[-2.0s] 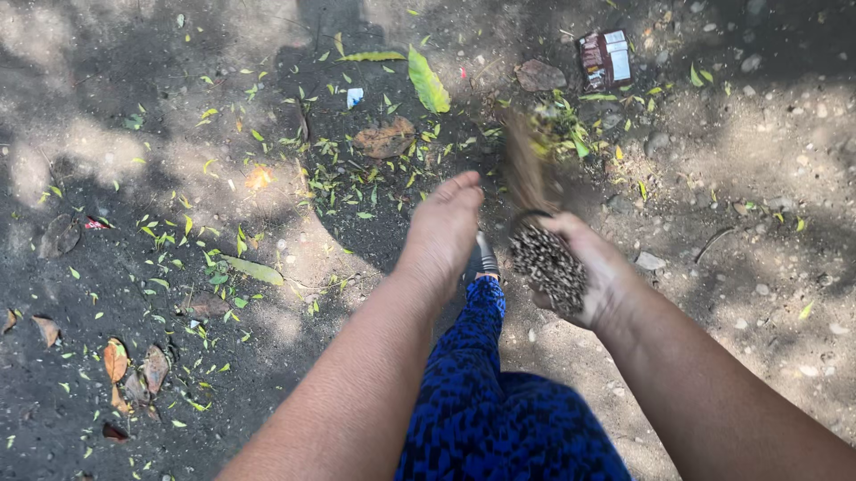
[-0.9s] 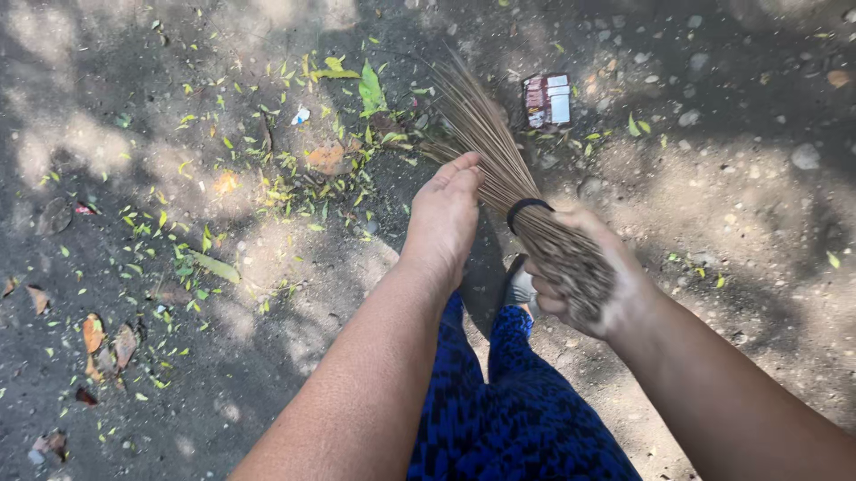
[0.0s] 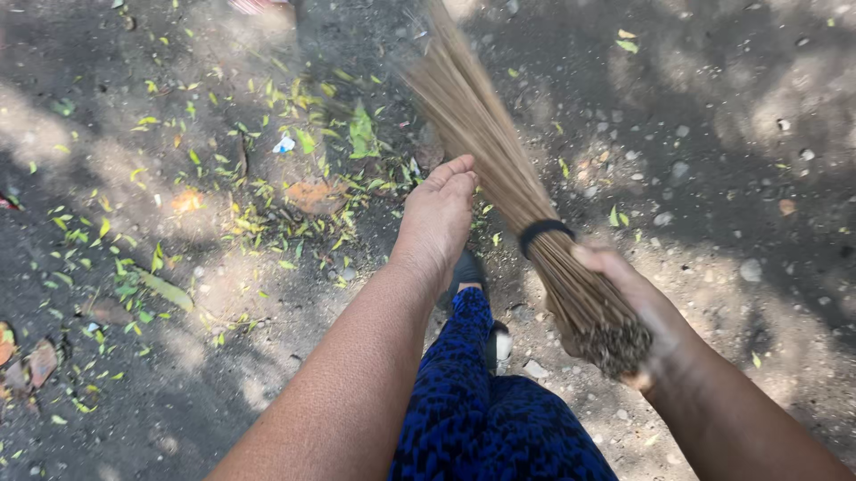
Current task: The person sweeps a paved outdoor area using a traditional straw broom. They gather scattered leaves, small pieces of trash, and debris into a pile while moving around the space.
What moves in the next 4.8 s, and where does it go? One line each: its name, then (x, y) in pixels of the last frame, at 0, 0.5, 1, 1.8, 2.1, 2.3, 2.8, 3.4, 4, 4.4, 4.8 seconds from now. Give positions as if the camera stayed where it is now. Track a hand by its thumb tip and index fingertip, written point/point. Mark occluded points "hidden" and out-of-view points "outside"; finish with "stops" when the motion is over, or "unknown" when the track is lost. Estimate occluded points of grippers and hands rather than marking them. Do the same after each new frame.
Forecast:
straw broom: (528, 214) (580, 200) (708, 99) outside outside outside outside outside outside outside outside
brown and white packet: (261, 5) hidden hidden hidden hidden outside stops
left hand: (471, 179)/(475, 165) (469, 136)/(471, 125) (507, 31)/(503, 24) outside outside outside outside outside outside outside outside
right hand: (580, 249)/(563, 269) (581, 197)/(570, 215) (718, 103)/(693, 125) outside outside outside outside outside outside outside outside

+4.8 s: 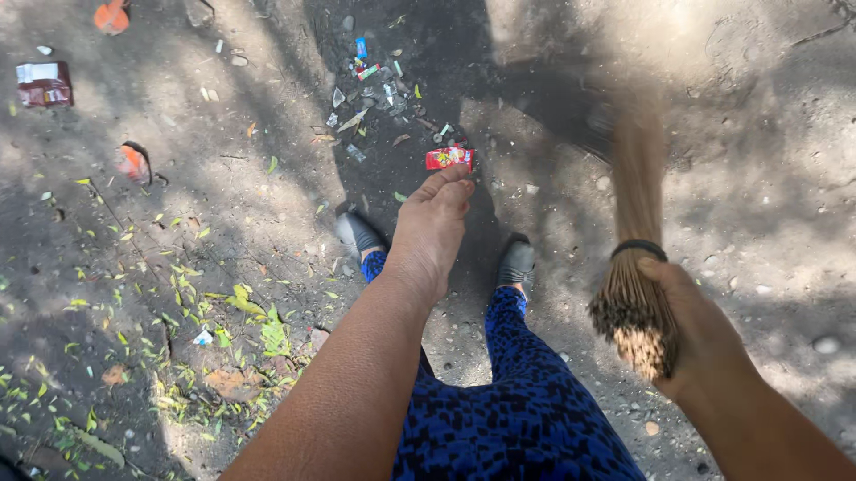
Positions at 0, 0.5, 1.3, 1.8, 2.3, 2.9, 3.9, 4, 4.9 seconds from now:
straw broom: (638, 243) (355, 201) (268, 151) (223, 129) (247, 95) (261, 2) outside outside (58, 112)
red snack wrapper: (451, 159) (451, 159) (223, 165) (224, 174) stops
left hand: (468, 186)/(470, 166) (277, 144)/(291, 131) (163, 104)/(187, 94) (146, 116)/(168, 106) (138, 95)/(162, 84) (88, 37)/(112, 29) outside outside (87, 180)/(98, 177)
right hand: (644, 267)/(626, 273) (369, 211)/(364, 228) (284, 164)/(298, 194) (223, 132)/(234, 146) (222, 112)/(254, 116) (242, 46)/(268, 39) outside outside (50, 99)/(68, 124)

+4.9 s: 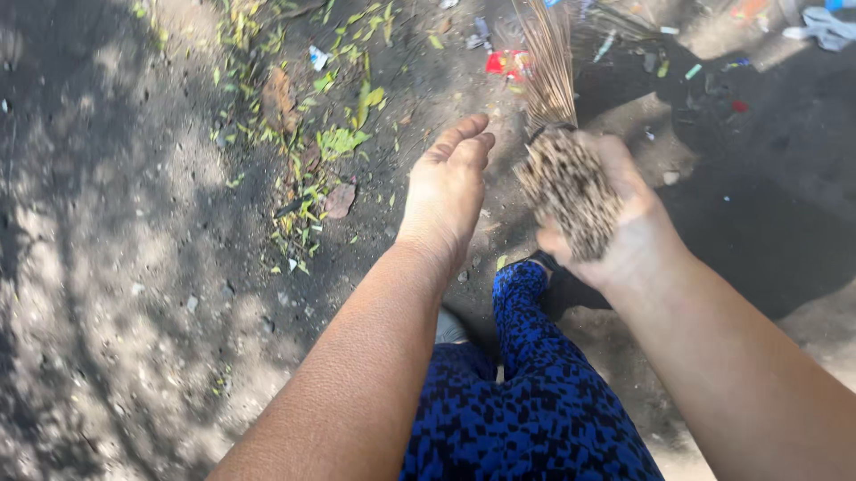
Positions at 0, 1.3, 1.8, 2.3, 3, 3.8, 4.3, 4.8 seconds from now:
straw broom: (559, 140) (328, 344) (256, 338) (227, 189) (145, 223) (103, 101) (114, 113) outside
round greyish-brown leaf: (340, 200) (340, 200) (340, 200) (344, 55) outside stops
left hand: (480, 147)/(484, 124) (249, 395)/(255, 369) (243, 334)/(252, 311) (180, 332)/(192, 312) (118, 333)/(132, 315) (82, 257)/(99, 241) (45, 121)/(72, 115) (25, 89)/(56, 88)
right hand: (575, 131)/(545, 152) (345, 315)/(338, 345) (274, 315)/(281, 344) (230, 185)/(252, 195) (140, 200)/(153, 228) (129, 110)/(142, 136) (128, 72)/(127, 100) (65, 2)/(81, 37)

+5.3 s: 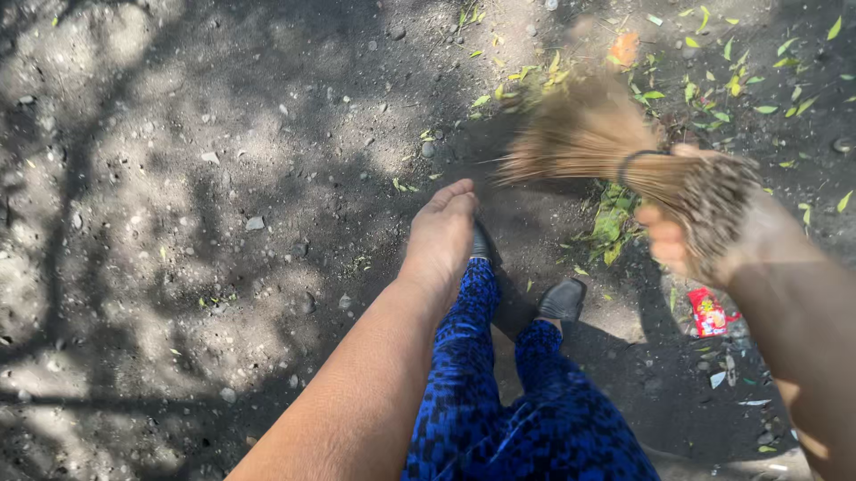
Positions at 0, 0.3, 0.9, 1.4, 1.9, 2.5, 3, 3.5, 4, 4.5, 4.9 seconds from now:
straw broom: (635, 167) (499, 180) (594, 86) (556, 67) outside outside outside outside outside outside outside
left hand: (468, 201)/(470, 186) (430, 150)/(438, 139) (398, 124)/(404, 116) (450, 37)/(451, 35) outside outside outside outside outside outside outside
right hand: (673, 143)/(653, 179) (530, 184)/(502, 213) (642, 80)/(609, 106) (623, 47)/(579, 71) outside outside outside outside outside outside outside

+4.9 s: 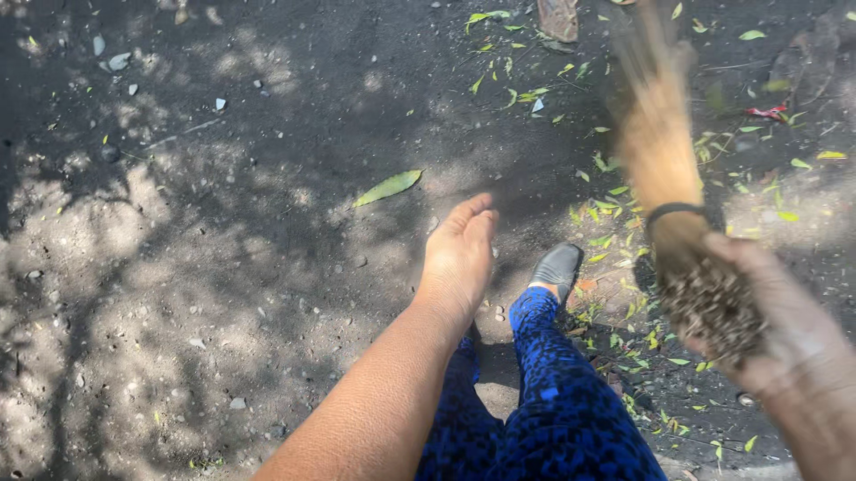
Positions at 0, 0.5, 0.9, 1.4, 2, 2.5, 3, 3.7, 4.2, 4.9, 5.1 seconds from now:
straw broom: (675, 211) (520, 171) (548, 94) outside outside outside outside outside outside outside outside
long narrow green leaf: (388, 187) (388, 187) (454, 67) (563, 40) (753, 5) stops
left hand: (486, 218)/(488, 201) (426, 199)/(428, 183) (470, 105)/(480, 92) outside/(429, 1) outside outside outside outside outside outside outside
right hand: (717, 247)/(713, 255) (561, 166)/(546, 182) (591, 95)/(568, 120) outside/(716, 36) outside outside outside outside outside outside outside

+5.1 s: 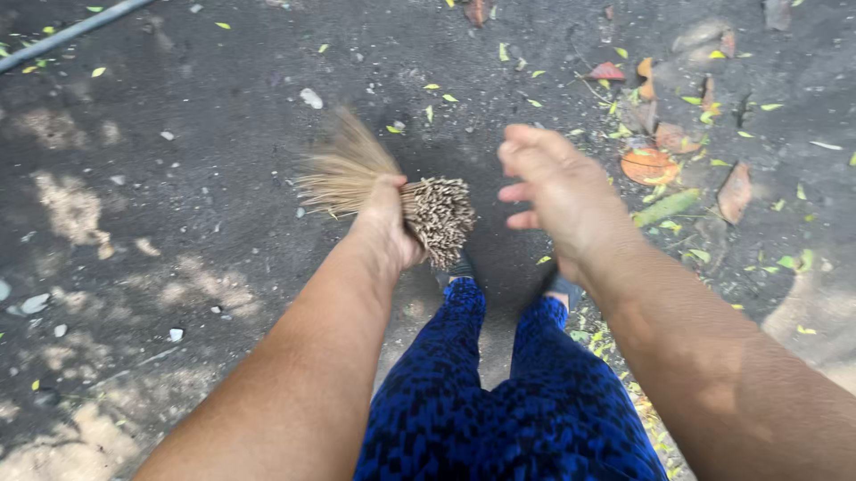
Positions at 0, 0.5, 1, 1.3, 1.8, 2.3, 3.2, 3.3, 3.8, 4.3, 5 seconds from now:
straw broom: (391, 198) (434, 142) outside outside outside outside outside outside outside outside outside
left hand: (410, 176)/(444, 183) (424, 150)/(456, 173) outside/(665, 7) outside outside outside outside outside outside outside outside
right hand: (511, 153)/(506, 137) (611, 103)/(582, 105) outside outside outside outside outside outside outside outside outside

